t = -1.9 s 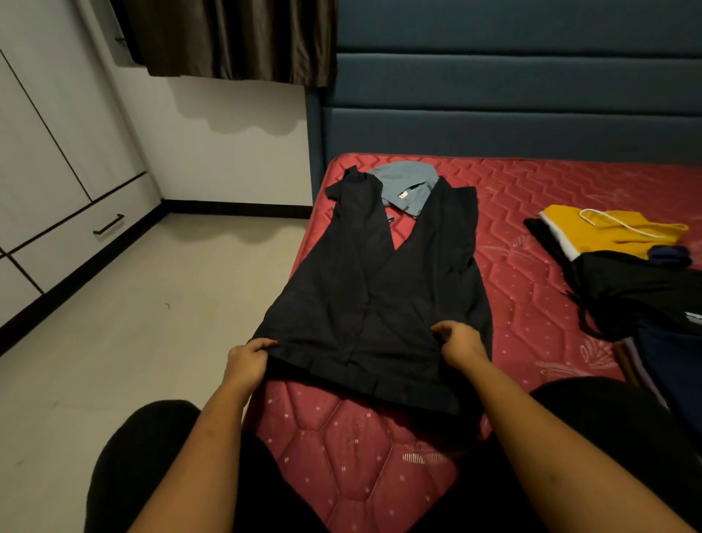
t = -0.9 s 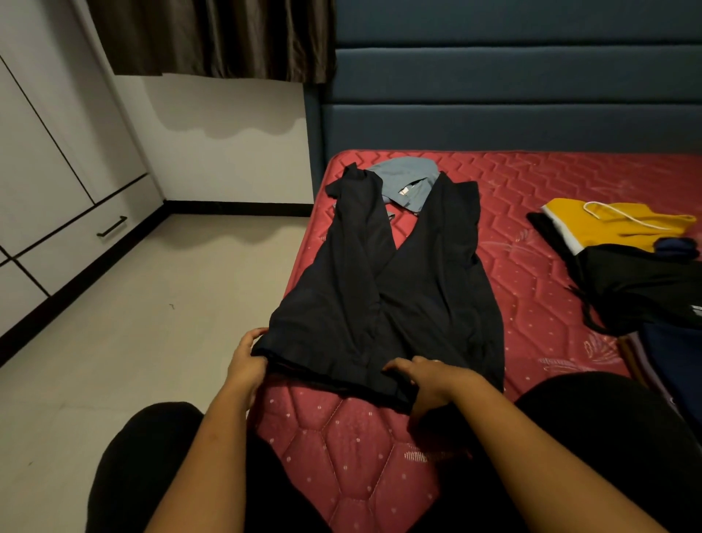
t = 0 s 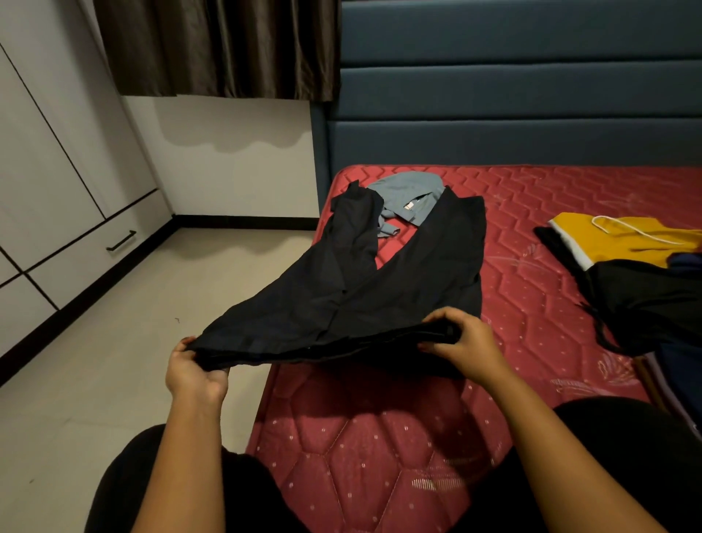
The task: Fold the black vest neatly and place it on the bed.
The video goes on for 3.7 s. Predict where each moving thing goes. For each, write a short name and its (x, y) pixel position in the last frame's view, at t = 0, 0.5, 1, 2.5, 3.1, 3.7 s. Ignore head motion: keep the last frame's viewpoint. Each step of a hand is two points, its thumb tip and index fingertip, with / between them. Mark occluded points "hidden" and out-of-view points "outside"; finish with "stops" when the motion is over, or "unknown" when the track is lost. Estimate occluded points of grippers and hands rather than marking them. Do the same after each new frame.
black trousers: (373, 295) (379, 313) (401, 293) (332, 311) (435, 71) (440, 329)
left hand: (197, 342)/(198, 335) (271, 330)/(248, 311) (364, 331)/(369, 305) (267, 158)/(284, 111) (240, 106)/(258, 67) (260, 362)/(283, 328)
right hand: (421, 347)/(422, 322) (380, 416)/(354, 387) (391, 343)/(377, 321) (367, 396)/(354, 367) (636, 56)/(643, 16) (502, 359)/(483, 345)

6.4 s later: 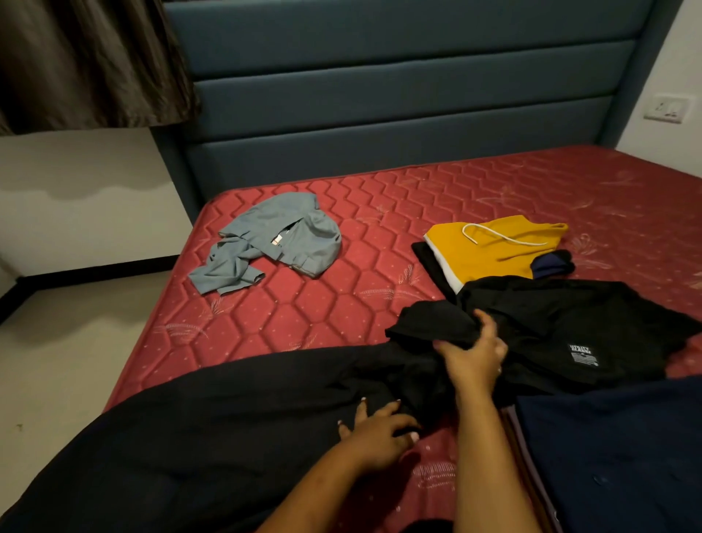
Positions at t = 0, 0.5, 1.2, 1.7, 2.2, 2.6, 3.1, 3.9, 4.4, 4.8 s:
black trousers: (258, 418) (284, 406) (259, 396) (234, 410) (184, 470) (196, 464) (201, 460) (196, 463) (200, 462) (225, 453)
left hand: (415, 433)/(419, 422) (437, 407)/(431, 375) (385, 300)/(396, 298) unknown
right hand: (448, 334)/(471, 317) (517, 346)/(518, 340) (443, 306)/(477, 275) (217, 474)/(163, 444) (227, 474)/(202, 436) (265, 446)/(219, 410) (263, 454)/(223, 417) (294, 452)/(256, 410) (260, 473)/(226, 426) (339, 453)/(311, 404)

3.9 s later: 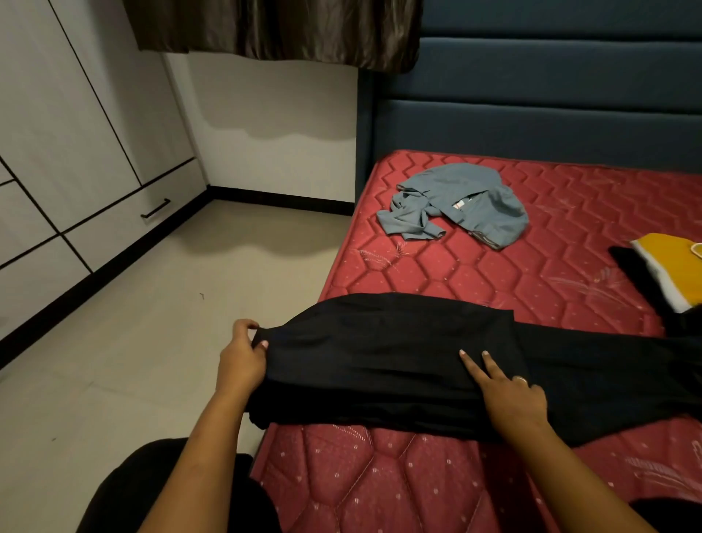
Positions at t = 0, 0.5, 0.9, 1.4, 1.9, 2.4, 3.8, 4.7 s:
black trousers: (417, 365) (415, 365) (435, 368) (477, 354) (463, 367) (455, 369) (433, 353) (471, 358)
left hand: (260, 341)/(257, 325) (297, 358)/(288, 339) (300, 371)/(316, 347) (556, 267)/(560, 205) (460, 367)/(451, 316) (456, 357)/(439, 354) (531, 389)/(489, 341) (637, 411)/(594, 365)
right hand: (495, 392)/(464, 344) (469, 395)/(442, 345) (541, 411)/(508, 359) (390, 396)/(398, 340) (568, 381)/(577, 363) (595, 432)/(595, 437) (566, 350)/(578, 332) outside

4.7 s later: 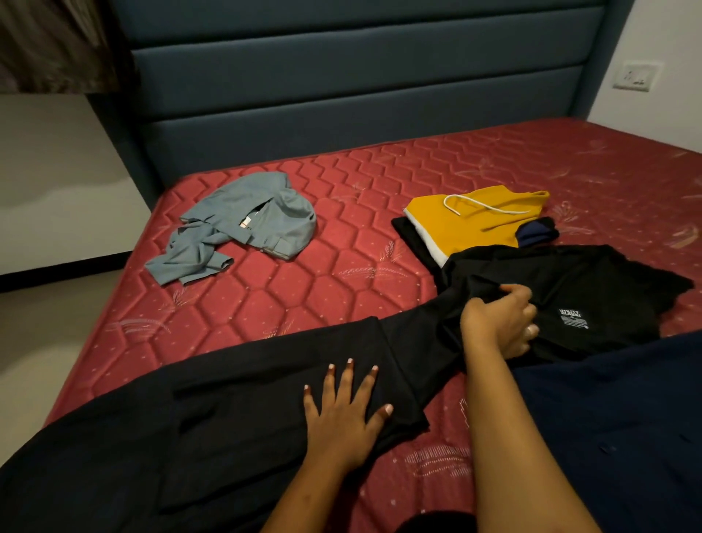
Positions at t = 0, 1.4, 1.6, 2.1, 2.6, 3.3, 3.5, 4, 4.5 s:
black trousers: (236, 423) (229, 422) (225, 420) (178, 440) (159, 453) (158, 457) (157, 460) (134, 466) (159, 464)
left hand: (390, 412)/(375, 360) (391, 414)/(376, 363) (386, 379)/(377, 362) (260, 408)/(237, 372) (231, 414)/(231, 372) (230, 436)/(235, 389) (242, 442)/(238, 392) (201, 455)/(196, 403) (231, 454)/(204, 405)
right hand: (471, 304)/(483, 294) (445, 232)/(449, 225) (429, 233)/(458, 213) (317, 394)/(292, 370) (413, 356)/(405, 339) (441, 403)/(449, 390) (429, 398)/(443, 373) (368, 387)/(351, 351) (234, 467)/(241, 407)

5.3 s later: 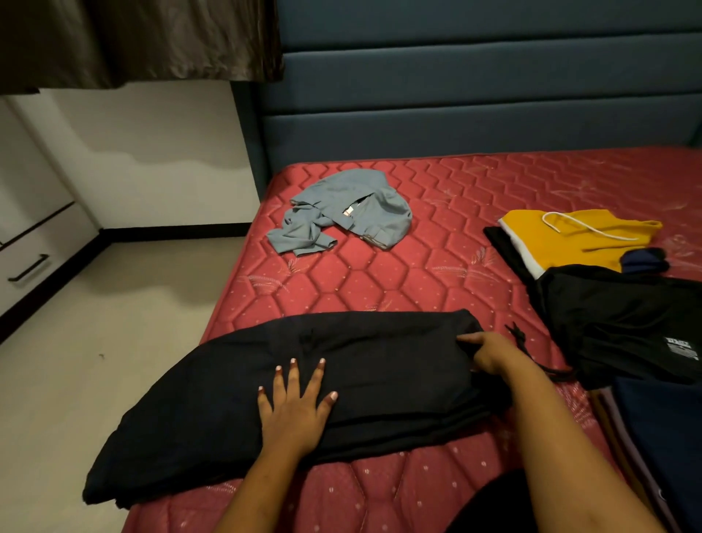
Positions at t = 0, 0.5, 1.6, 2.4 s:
black trousers: (296, 390) (389, 379) (308, 414) (377, 392)
left hand: (338, 395)/(318, 356) (440, 407)/(410, 371) (254, 371)/(241, 337) (444, 315)/(448, 305)
right hand: (476, 368)/(461, 338) (575, 291)/(574, 260) (311, 385)/(294, 355) (614, 335)/(597, 283)

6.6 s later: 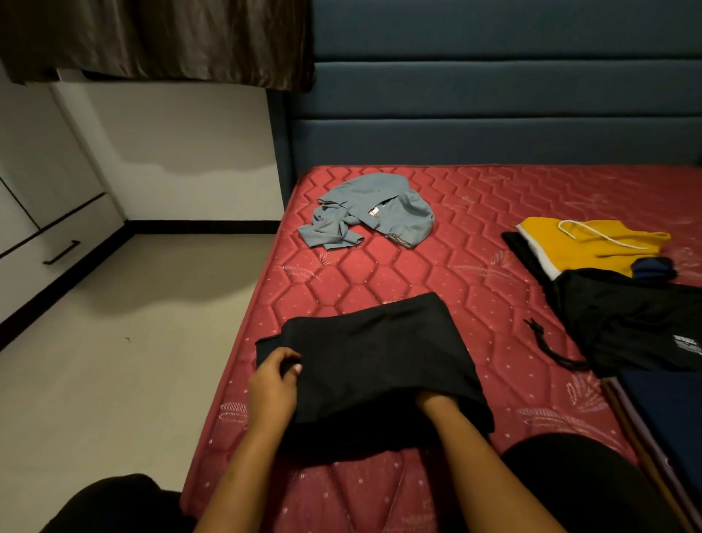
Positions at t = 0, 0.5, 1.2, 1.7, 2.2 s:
left hand: (294, 369)/(296, 358) (373, 420)/(370, 366) (317, 411)/(328, 396) (326, 380)/(323, 354) (288, 387)/(276, 351)

